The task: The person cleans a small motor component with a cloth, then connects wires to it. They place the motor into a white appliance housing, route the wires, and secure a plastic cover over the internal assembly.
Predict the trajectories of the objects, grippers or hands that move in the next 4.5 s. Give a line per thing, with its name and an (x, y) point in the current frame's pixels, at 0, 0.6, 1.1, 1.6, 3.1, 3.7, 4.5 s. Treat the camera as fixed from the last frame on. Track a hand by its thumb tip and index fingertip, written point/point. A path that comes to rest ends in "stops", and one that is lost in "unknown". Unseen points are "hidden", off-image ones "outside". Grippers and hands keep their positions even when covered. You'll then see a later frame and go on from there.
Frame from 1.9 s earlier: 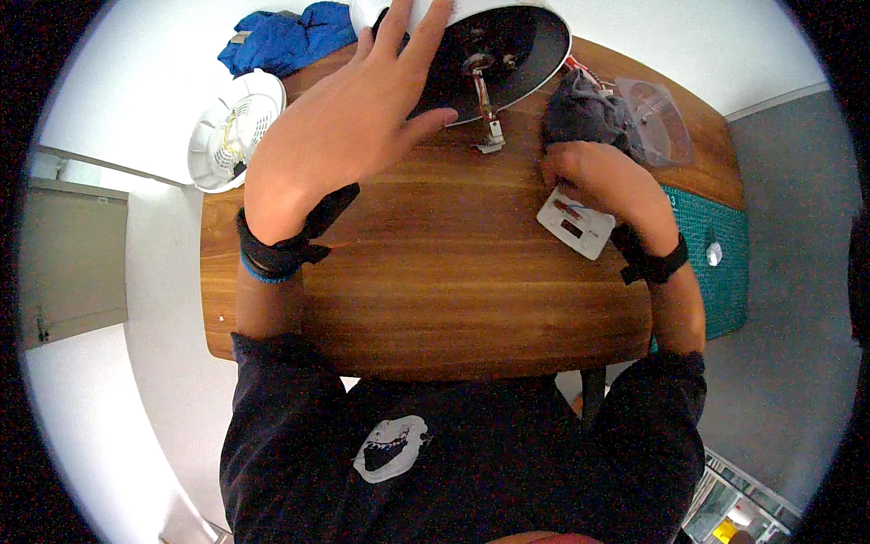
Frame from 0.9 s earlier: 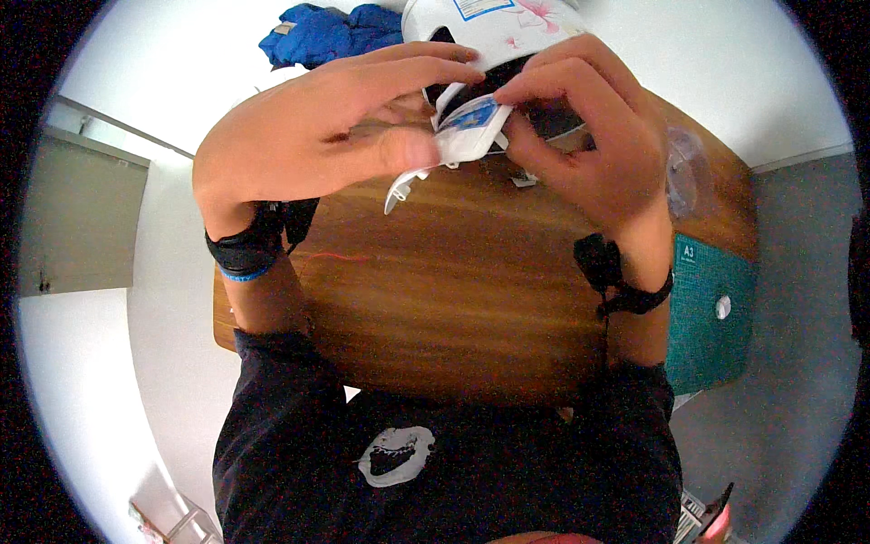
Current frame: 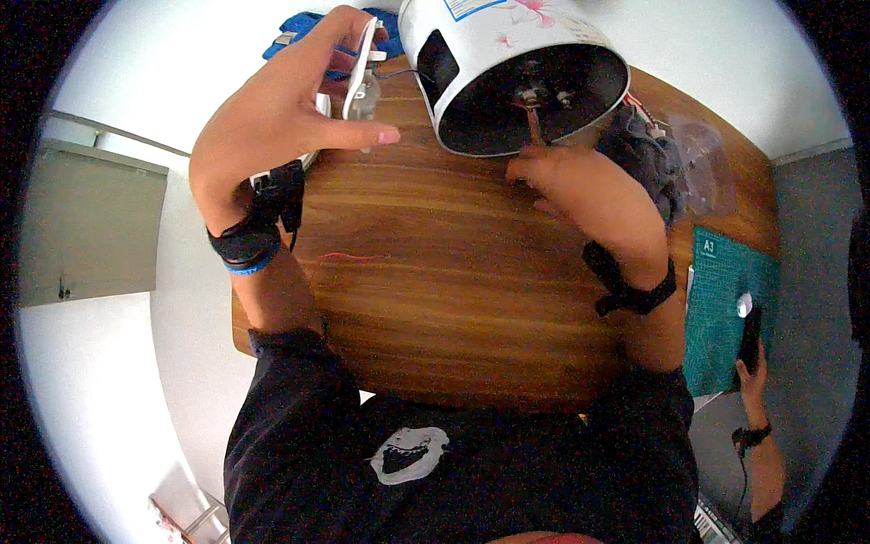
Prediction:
white plastic control panel cover: (363, 79) (389, 77) (408, 89) (414, 90) (426, 127) (443, 121) (455, 124)
metal switch lever assembly with white button: (534, 131) (479, 157) (482, 136) (472, 111) (505, 102) (514, 92) (513, 103)
left hand: (377, 138)/(385, 37) (403, 134)/(411, 47) (424, 146)/(424, 55) (425, 146)/(433, 60) (464, 124)/(469, 80) (481, 109)/(473, 88) (495, 106)/(493, 77)
right hand: (537, 187)/(517, 171) (491, 173)/(471, 143) (489, 158)/(483, 118) (462, 129)/(477, 88) (494, 123)/(497, 67) (497, 105)/(511, 65) (500, 114)/(502, 67)

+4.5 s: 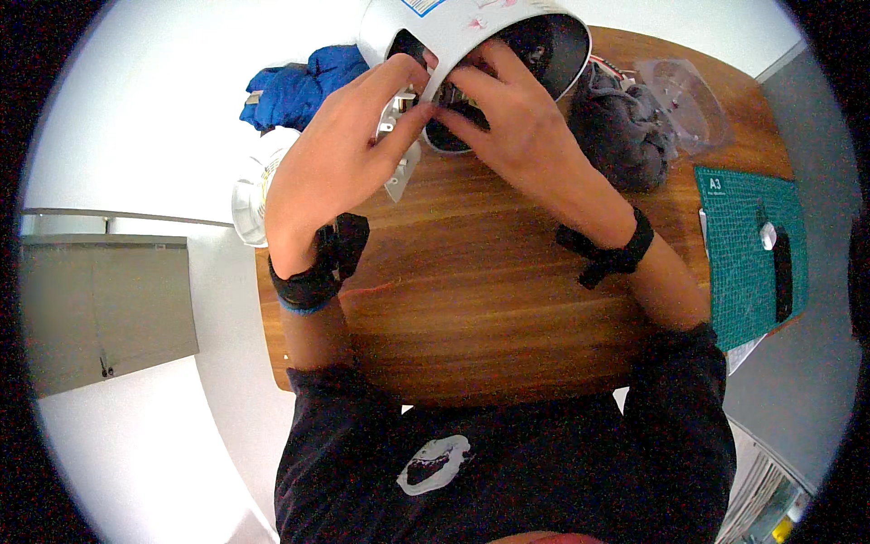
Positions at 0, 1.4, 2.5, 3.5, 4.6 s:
white plastic control panel cover: (398, 136) (399, 122) (394, 123) (395, 128) (377, 125)
metal switch lever assembly with white button: (453, 98) (466, 105) (450, 123) (453, 125) (435, 124)
left hand: (430, 108)/(419, 82) (422, 110)/(408, 74) (402, 120)/(409, 98) (405, 128)/(415, 94) (392, 112)/(398, 102)
right hand: (446, 112)/(431, 68) (449, 118)/(442, 68) (508, 131)/(485, 103) (507, 64)/(534, 76) (455, 131)/(445, 98)

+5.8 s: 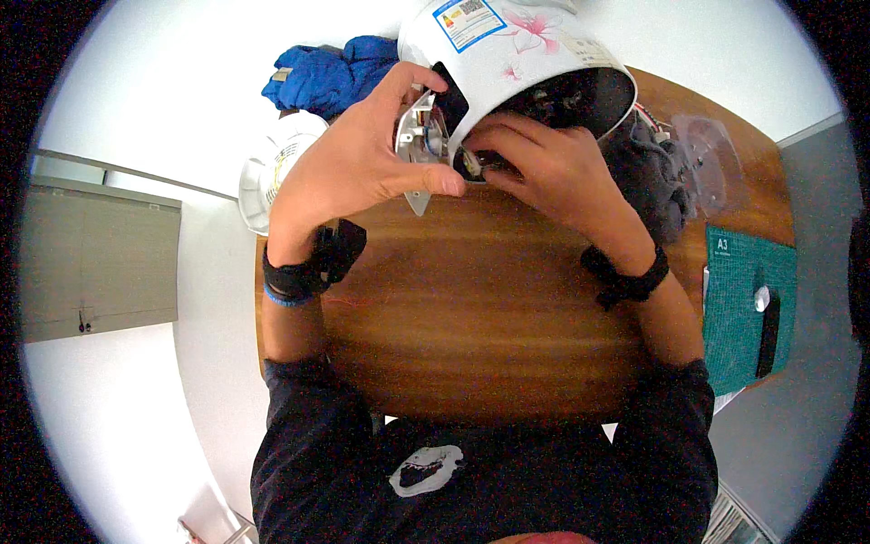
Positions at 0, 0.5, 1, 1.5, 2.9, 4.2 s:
white plastic control panel cover: (420, 140) (415, 151) (407, 170) (428, 172) (421, 178) (424, 158)
metal switch lever assembly with white button: (469, 160) (473, 185) (480, 207) (489, 208) (468, 214) (480, 203)
white floral rice cooker housing: (514, 68) (509, 78) (507, 101) (507, 103) (511, 107) (512, 112)
left hand: (464, 183)/(444, 91) (457, 200)/(424, 124) (422, 223)/(410, 132) (428, 224)/(428, 119) (412, 227)/(417, 124) (417, 203)/(408, 112)
right hand: (486, 175)/(472, 140) (491, 181)/(476, 158) (509, 211)/(492, 193) (504, 216)/(487, 195) (497, 213)/(476, 200) (494, 211)/(483, 189)

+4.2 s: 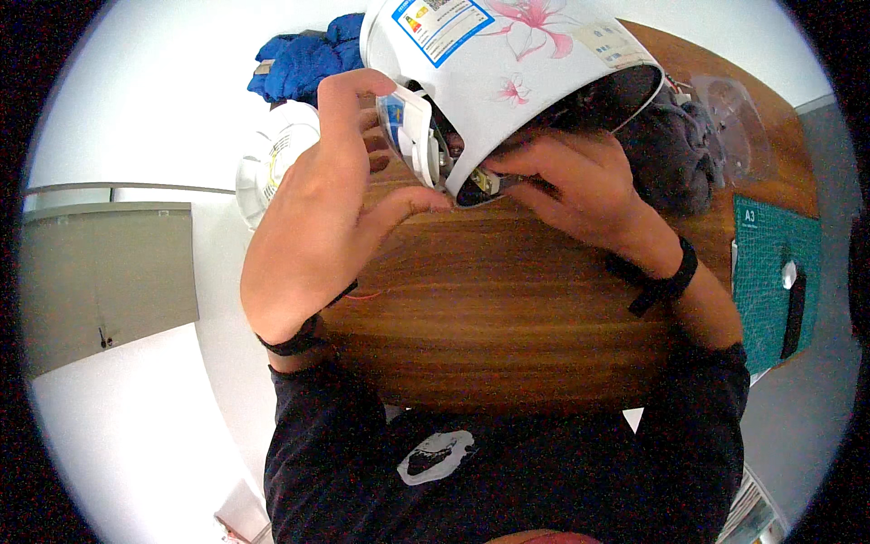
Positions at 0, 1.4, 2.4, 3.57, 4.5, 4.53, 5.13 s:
white plastic control panel cover: (412, 137) (419, 141) (410, 148) (312, 145) (321, 141) (320, 142) (343, 157)
left hand: (412, 187)/(385, 87) (414, 184)/(384, 168) (427, 212)/(399, 160) (373, 175)/(266, 121) (329, 163)/(308, 76) (327, 163)/(311, 76) (359, 168)/(359, 96)
right hand: (500, 189)/(483, 165) (499, 189)/(477, 164) (510, 174)/(503, 158) (518, 178)/(514, 161) (513, 176)/(508, 165) stops

